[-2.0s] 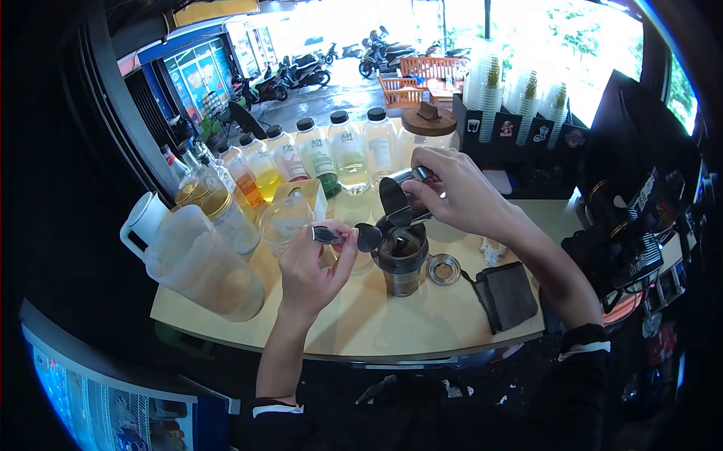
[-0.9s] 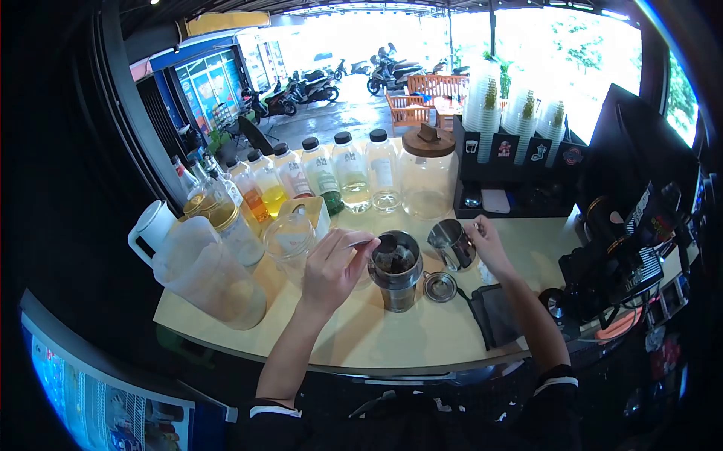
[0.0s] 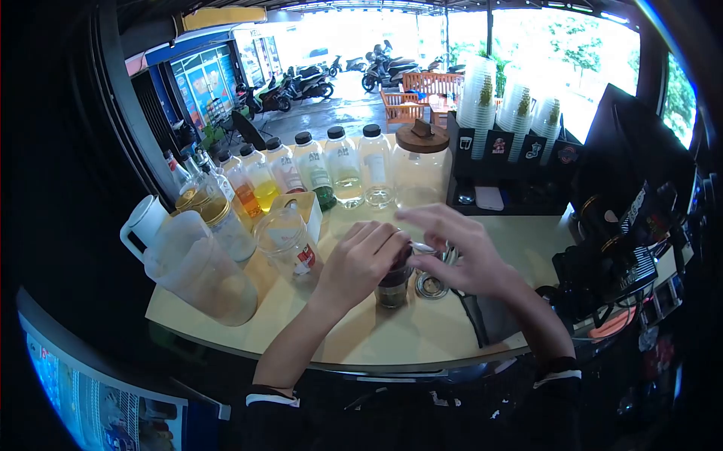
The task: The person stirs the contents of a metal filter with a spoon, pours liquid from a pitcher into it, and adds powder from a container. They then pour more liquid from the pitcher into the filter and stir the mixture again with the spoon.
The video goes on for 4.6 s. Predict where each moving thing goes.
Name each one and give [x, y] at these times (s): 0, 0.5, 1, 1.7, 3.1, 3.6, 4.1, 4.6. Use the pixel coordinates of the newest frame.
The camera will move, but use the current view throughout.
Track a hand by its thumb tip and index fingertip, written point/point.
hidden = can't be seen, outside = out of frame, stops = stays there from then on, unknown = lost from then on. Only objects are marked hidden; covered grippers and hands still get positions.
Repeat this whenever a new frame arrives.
metal spoon: [416, 247] [405, 243] [408, 235] [424, 236] [420, 240] [421, 230] [424, 225] [425, 223]
left hand: [399, 249]/[398, 237] [402, 274]/[369, 230] [388, 272]/[379, 217] [380, 276]/[392, 219] [385, 273]/[391, 216] stops
right hand: [413, 249]/[400, 209] [413, 256]/[408, 244] [423, 253]/[418, 243] [439, 224]/[425, 230] [436, 233]/[422, 234] [428, 215]/[418, 220] [435, 205]/[426, 211] [438, 199]/[427, 205]

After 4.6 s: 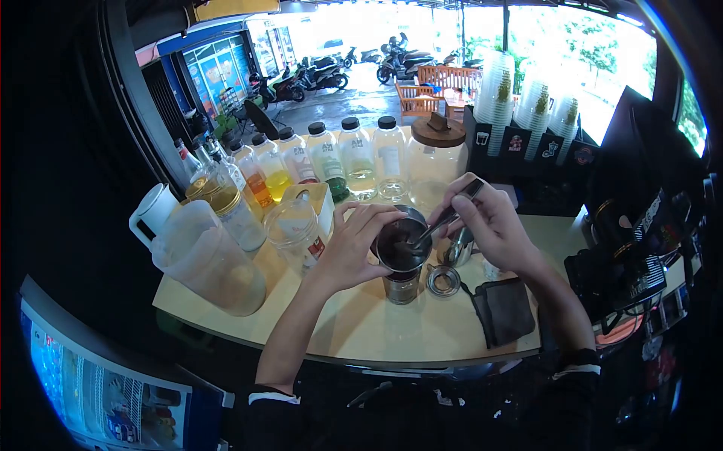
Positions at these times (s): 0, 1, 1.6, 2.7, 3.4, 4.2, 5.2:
metal spoon: [441, 221] [430, 226] [436, 221] [430, 241] [441, 223] [456, 236] [459, 311]
left hand: [396, 268]/[402, 212] [399, 272]/[408, 216] [397, 274]/[411, 219] [396, 272]/[400, 209] [400, 267]/[394, 204] [402, 266]/[394, 208] [408, 255]/[380, 212]
right hand: [454, 196]/[443, 202] [435, 207]/[427, 215] [443, 203]/[435, 211] [442, 240]/[429, 242] [460, 209]/[447, 208] [489, 216]/[473, 209] [453, 342]/[455, 326]

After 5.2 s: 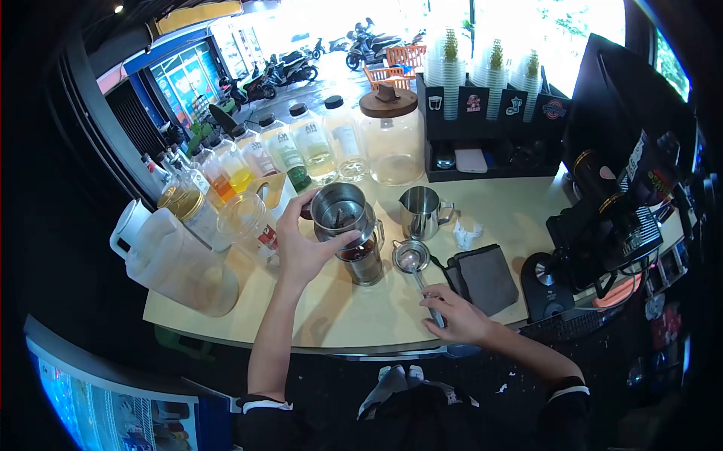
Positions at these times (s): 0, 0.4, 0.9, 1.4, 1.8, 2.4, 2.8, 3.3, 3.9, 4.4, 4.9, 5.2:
stainless steel pitcher: [420, 213] [420, 213] [421, 213] [408, 158] [365, 157] [343, 165] [339, 169] [350, 159] [342, 164] [347, 163] [341, 169] [329, 175]
left hand: [355, 232]/[320, 191] [356, 234]/[322, 192] [355, 240]/[321, 191] [357, 245]/[325, 192] [362, 245]/[331, 194] [364, 246]/[330, 193] [365, 246]/[329, 193] [363, 248]/[330, 195] [359, 246]/[329, 193] stops
right hand: [425, 320]/[424, 303] [418, 326]/[421, 299] [442, 203]/[443, 208] [438, 134]/[446, 142] [381, 133]/[395, 123] [353, 151]/[366, 143] [349, 158]/[362, 142] [359, 148]/[373, 133] [353, 149]/[368, 135] [352, 151]/[368, 136] [350, 155]/[365, 143] [343, 167]/[356, 149]

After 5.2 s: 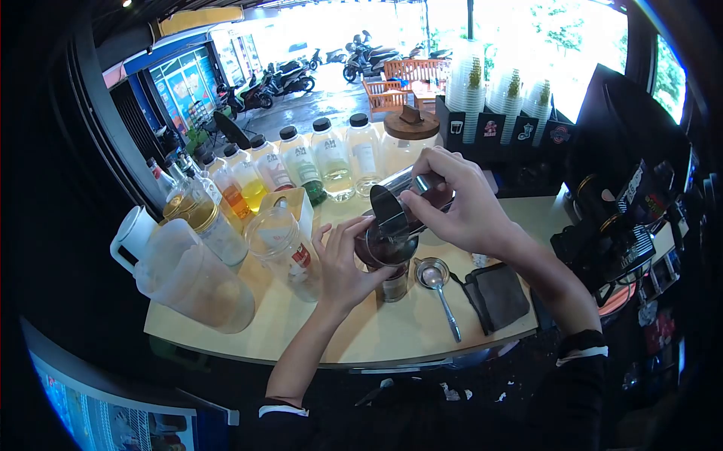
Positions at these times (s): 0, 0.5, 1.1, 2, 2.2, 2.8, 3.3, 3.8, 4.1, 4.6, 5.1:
stainless steel pitcher: [401, 203] [421, 197] [425, 208] [450, 222] [453, 229] [446, 233] stops
metal drip filter: [387, 244] [385, 239] [385, 239] [375, 235] [376, 234] [378, 235] [381, 235] [384, 242] [382, 244] [385, 247] [385, 262]
left hand: [395, 265]/[370, 217] [389, 265]/[366, 218] [389, 265]/[371, 216] [387, 256]/[356, 215] [388, 257]/[358, 217] [390, 255]/[360, 215] [390, 256]/[359, 214] [395, 263]/[366, 221] [394, 267]/[365, 223] [396, 273]/[372, 221] [341, 285]/[292, 247]
right hand: [410, 195]/[423, 179] [427, 190]/[443, 174] [431, 203]/[446, 186] [462, 197]/[472, 203] [465, 209]/[471, 215] [465, 222]/[466, 229] [464, 235]/[472, 224] [462, 250]/[473, 226] [456, 257]/[465, 233] [446, 265]/[453, 240] [426, 250]/[432, 222]

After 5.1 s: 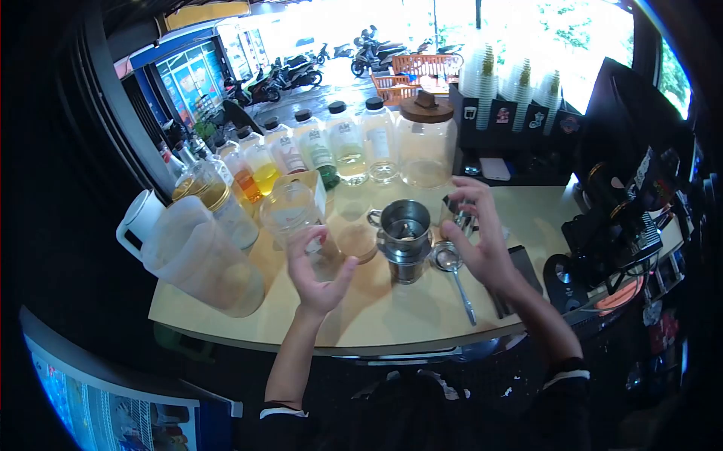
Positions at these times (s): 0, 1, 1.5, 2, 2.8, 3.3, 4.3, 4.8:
clear powder jar with red label: [297, 228] [328, 237] [331, 238] [330, 237] [324, 241] [323, 236] [304, 231] [305, 233]
white plastic spoon: hidden hidden hidden hidden [322, 246] [318, 243] [389, 201] [440, 202]
left hand: [359, 260]/[311, 219] [333, 271]/[298, 233] [334, 272]/[298, 233] [333, 272]/[298, 234] [333, 273]/[296, 235] [333, 271]/[293, 235] [340, 273]/[304, 238] [339, 273]/[305, 236]
right hand: [447, 222]/[454, 193] [331, 257]/[334, 249] [332, 253]/[330, 242] [335, 257]/[334, 246] [332, 236]/[333, 236] [331, 234]/[335, 233] [418, 198]/[420, 203] [466, 204]/[465, 199]

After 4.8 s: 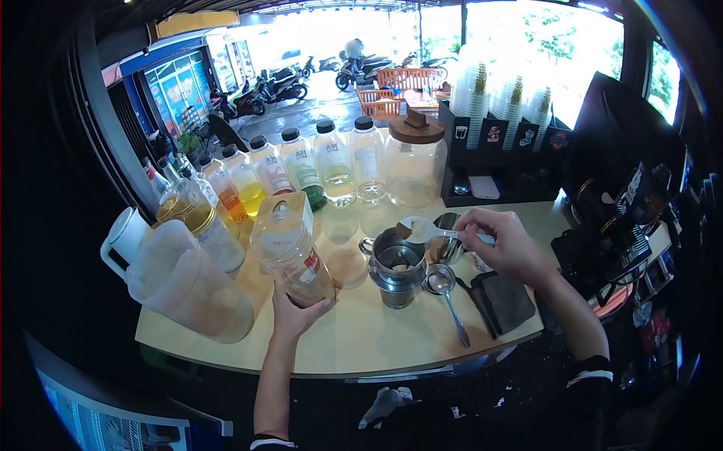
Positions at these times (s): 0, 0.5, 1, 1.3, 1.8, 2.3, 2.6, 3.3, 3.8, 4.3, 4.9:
stainless steel pitcher: [446, 240] [446, 240] [446, 240] [446, 240] [446, 240] [446, 240] [446, 240] [446, 240] [447, 241] [460, 242] [445, 216]
white plastic spoon: [436, 231] [436, 232] [439, 243] [440, 248] [335, 222] [275, 238] hidden hidden hidden hidden hidden
left hand: [330, 300]/[294, 262] [330, 301]/[297, 262] [328, 300]/[297, 263] [329, 299]/[297, 263] [326, 300]/[286, 262] [324, 297]/[279, 263] [302, 290]/[255, 264] [389, 272]/[344, 223] [404, 290]/[378, 240] stops
right hand: [462, 233]/[461, 227] [461, 232]/[459, 226] [466, 245]/[462, 239] [468, 248]/[464, 241] [367, 219]/[366, 209] [291, 231]/[287, 229] [307, 222]/[307, 213] [474, 239]/[475, 233] [463, 255]/[460, 260] [482, 247]/[477, 250] [460, 188]/[473, 190]

